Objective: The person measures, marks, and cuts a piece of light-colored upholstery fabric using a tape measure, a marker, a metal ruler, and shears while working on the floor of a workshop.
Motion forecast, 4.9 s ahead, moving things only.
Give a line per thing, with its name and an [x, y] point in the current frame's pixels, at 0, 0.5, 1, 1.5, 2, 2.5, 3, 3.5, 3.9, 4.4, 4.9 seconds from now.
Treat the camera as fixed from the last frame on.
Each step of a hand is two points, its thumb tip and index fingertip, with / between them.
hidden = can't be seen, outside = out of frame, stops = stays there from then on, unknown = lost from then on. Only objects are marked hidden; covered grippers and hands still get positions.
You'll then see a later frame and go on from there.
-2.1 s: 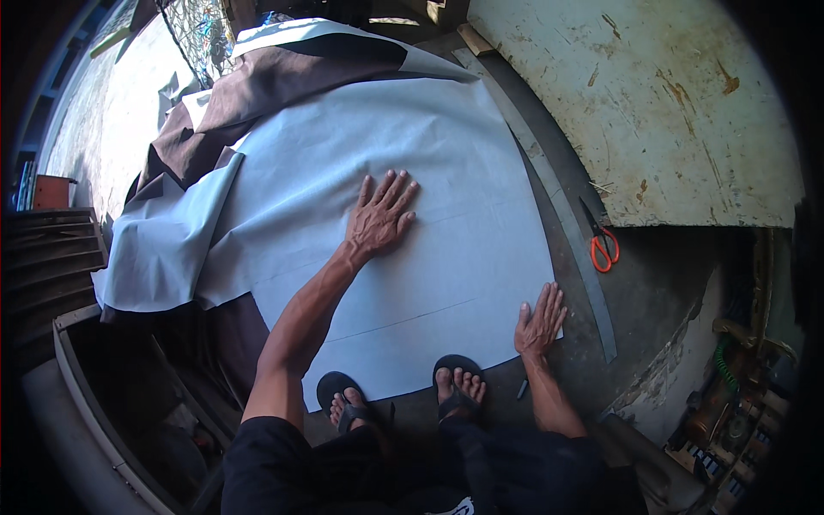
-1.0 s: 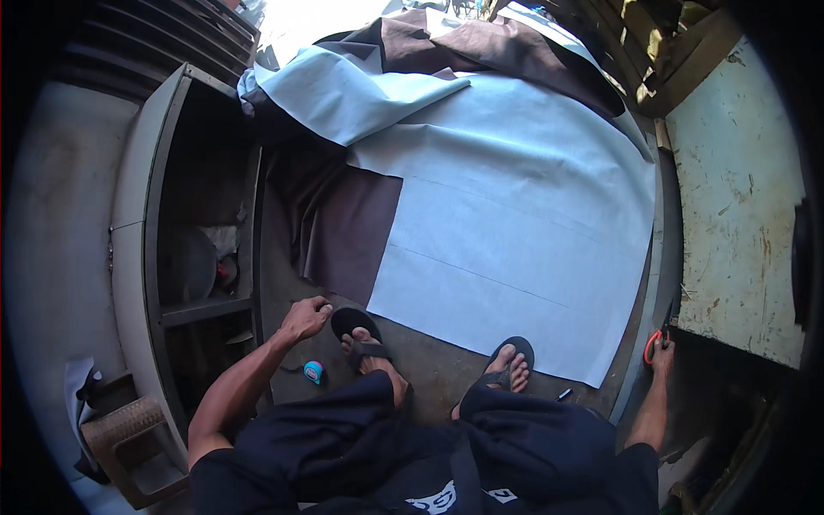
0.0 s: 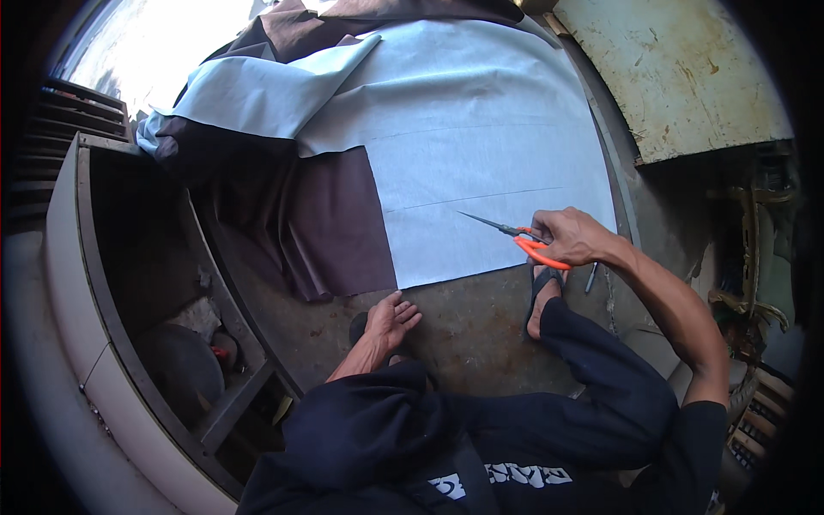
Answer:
orange-handled shears: [523, 238] [434, 321] [428, 326] [425, 333] [404, 323] [401, 310] [396, 283] [391, 260] [386, 244] [381, 233] [380, 207]
light grey and brown upholstery fabric: [399, 139] [399, 139] [399, 146] [396, 148] [394, 150] [390, 149] [389, 148] [387, 148] [384, 147] [383, 144] [387, 138]
right hand: [530, 258]/[541, 240] [429, 333]/[436, 339] [421, 333]/[429, 338] [420, 342]/[431, 345] [397, 328]/[405, 336] [395, 315]/[404, 323] [392, 286]/[398, 298] [390, 259]/[396, 277] [387, 242]/[391, 261] [383, 227]/[389, 247] [385, 202]/[383, 223]

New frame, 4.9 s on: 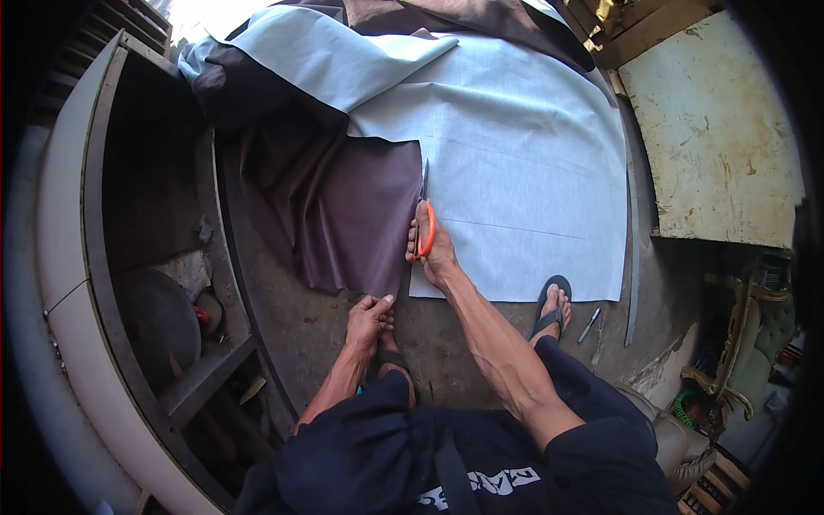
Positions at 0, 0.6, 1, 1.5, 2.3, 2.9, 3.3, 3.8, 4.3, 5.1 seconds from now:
orange-handled shears: [425, 211] [427, 204] [426, 189] [432, 165] [413, 204] [431, 172] [478, 180] [407, 159] [387, 150] [396, 147]
light grey and brown upholstery fabric: [427, 142] [424, 137] [420, 135] [424, 130] [479, 128] [492, 125] [486, 116] [463, 96] [459, 92] [455, 89]
left hand: [391, 297]/[387, 305] [390, 298]/[387, 306] [390, 297]/[387, 306] [380, 297]/[377, 305] [275, 189]/[283, 178] [394, 1]/[388, 5] [433, 74]/[434, 66] [398, 146]/[420, 146] [398, 142]/[419, 145] [399, 138]/[416, 143]
right hand: [423, 206]/[411, 226] [422, 194]/[415, 215] [422, 179]/[417, 202] [428, 155]/[419, 181] [412, 200]/[402, 227] [434, 167]/[416, 189] [468, 168]/[467, 192] [422, 151]/[392, 156] [395, 138]/[373, 144] [406, 138]/[380, 141]

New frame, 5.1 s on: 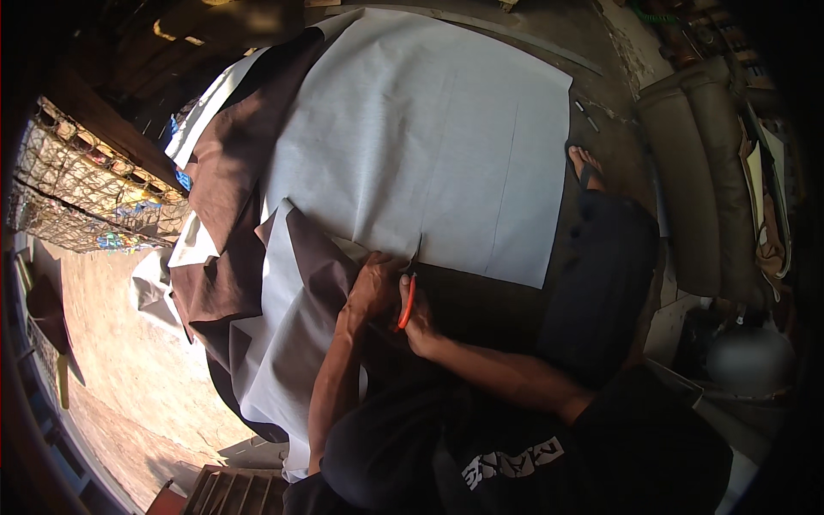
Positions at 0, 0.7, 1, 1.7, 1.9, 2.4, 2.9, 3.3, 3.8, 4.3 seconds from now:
orange-handled shears: [411, 285] [418, 268] [417, 264] [422, 244] [422, 234] [424, 224] [424, 211] [431, 195] [435, 184] [433, 178]
light grey and brown upholstery fabric: [341, 209] [354, 197] [354, 195] [354, 190] [351, 192] [353, 191] [357, 187] [358, 179] [364, 179] [382, 150]
left hand: [399, 278]/[404, 261] [396, 279]/[403, 264] [392, 279]/[400, 266] [392, 281]/[401, 266] [388, 282]/[398, 265] [387, 286]/[398, 265] [386, 289]/[396, 266] [391, 284]/[399, 266] [414, 287]/[423, 254] [412, 291]/[422, 259]
right hand: [407, 277]/[398, 296] [412, 259]/[407, 282] [411, 252]/[407, 277] [417, 232]/[414, 258] [417, 222]/[415, 250] [421, 208]/[421, 243] [421, 192]/[421, 225] [425, 180]/[421, 207] [431, 171]/[427, 201] [426, 164]/[430, 194]

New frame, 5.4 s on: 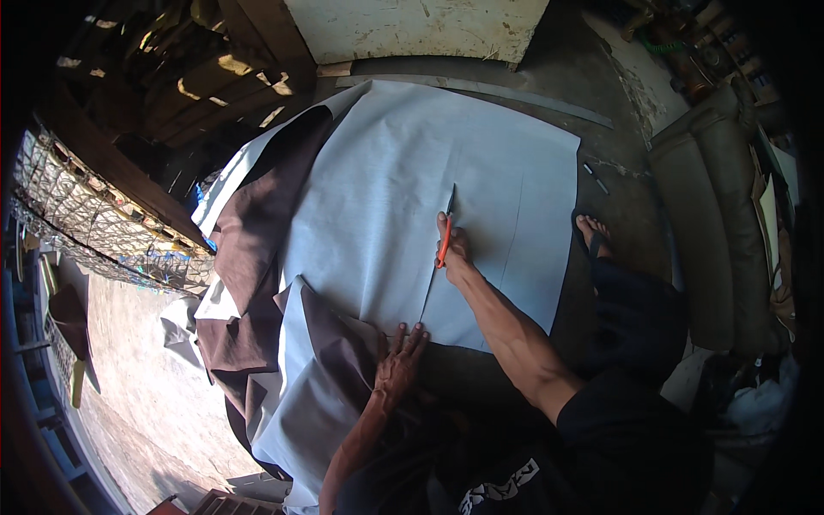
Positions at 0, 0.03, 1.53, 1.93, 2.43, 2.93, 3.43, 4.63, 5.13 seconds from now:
orange-handled shears: [447, 228] [445, 228] [452, 206] [450, 198] [447, 175] [459, 172] [460, 157] [464, 141] [468, 130]
left hand: [415, 360]/[426, 333] [414, 360]/[424, 334] [431, 376]/[427, 335] [421, 367]/[424, 336] [419, 385]/[415, 336] [430, 382]/[426, 338] [427, 374]/[425, 338] [433, 395]/[424, 338] [434, 396]/[426, 338]
right hand: [439, 210]/[444, 238] [437, 212]/[443, 240] [445, 189]/[451, 217] [442, 176]/[446, 206] [443, 155]/[444, 186] [453, 152]/[454, 181] [454, 138]/[457, 167] [457, 121]/[459, 150] [461, 111]/[463, 139]

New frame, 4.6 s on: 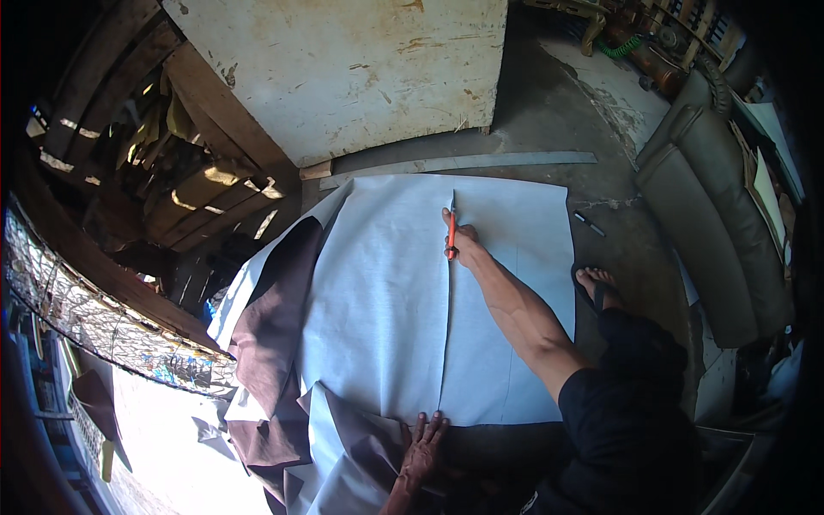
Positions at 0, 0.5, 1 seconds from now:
right hand: [441, 205]/[449, 233] [443, 193]/[451, 220] [447, 190]/[454, 217]

